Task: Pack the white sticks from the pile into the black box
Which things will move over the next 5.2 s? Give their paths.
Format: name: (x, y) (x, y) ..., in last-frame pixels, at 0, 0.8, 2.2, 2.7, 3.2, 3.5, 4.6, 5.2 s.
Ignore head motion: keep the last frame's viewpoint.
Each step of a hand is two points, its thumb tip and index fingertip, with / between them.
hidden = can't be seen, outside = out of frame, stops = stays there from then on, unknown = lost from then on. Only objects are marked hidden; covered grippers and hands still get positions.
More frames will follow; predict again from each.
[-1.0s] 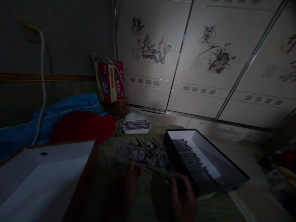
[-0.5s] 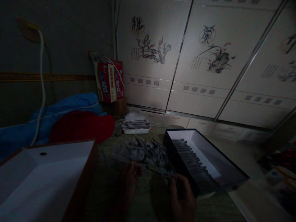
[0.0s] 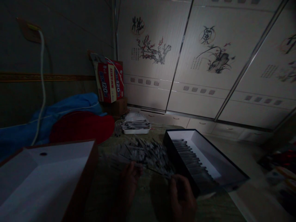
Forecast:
translucent white pen-like stick: (144, 166) (142, 168) (146, 170) stops
left hand: (136, 163)/(134, 164) (135, 165)/(134, 163) (144, 166)/(144, 167) (145, 167)/(145, 168) (147, 168)/(146, 169) stops
right hand: (174, 180)/(173, 178) (157, 177)/(153, 177) (155, 178)/(153, 176) (156, 178)/(155, 175) (157, 178)/(155, 184) (156, 180)/(154, 180) (156, 184)/(157, 175) (155, 182)/(152, 181)

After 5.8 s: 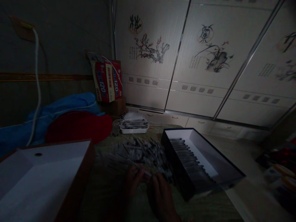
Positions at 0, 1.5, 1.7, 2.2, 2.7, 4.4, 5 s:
translucent white pen-like stick: (144, 171) (162, 162) (163, 162) (162, 162) (162, 162) (146, 173) (146, 174)
left hand: (145, 168)/(143, 169) (152, 160)/(155, 160) (152, 161)/(155, 160) (154, 162)/(156, 163) (152, 153)/(153, 151) (142, 163)/(143, 160) (138, 162)/(138, 161)
right hand: (152, 183)/(151, 180) (165, 171)/(162, 169) (164, 172)/(161, 170) (164, 171)/(161, 170) (164, 172)/(160, 171) (150, 183)/(146, 186) (150, 185)/(147, 189)

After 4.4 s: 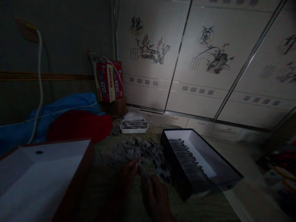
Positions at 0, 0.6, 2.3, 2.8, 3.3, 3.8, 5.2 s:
translucent white pen-like stick: (144, 173) (144, 173) (178, 146) (178, 139) (174, 138) (175, 140) hidden
left hand: (140, 163)/(142, 160) (136, 161)/(137, 161) (138, 166)/(138, 160) (141, 168)/(143, 164) (140, 168)/(141, 165) (129, 163)/(131, 161) (132, 160)/(131, 166)
right hand: (148, 182)/(144, 185) (148, 184)/(145, 188) (182, 159)/(176, 156) (180, 139)/(181, 135) (178, 135)/(179, 133) (157, 168)/(153, 170) (152, 163)/(149, 164)

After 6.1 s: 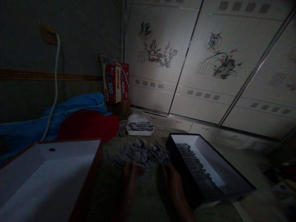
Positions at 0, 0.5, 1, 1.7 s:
thin dark-tipped stick: (163, 166) (160, 173) (158, 173) (163, 166)
left hand: (136, 161)/(137, 164) (136, 162)/(135, 163) (140, 162)/(140, 165) (140, 166)/(139, 164)
right hand: (164, 169)/(162, 170) (165, 178)/(164, 180) (164, 177)/(162, 180) (172, 169)/(169, 168)

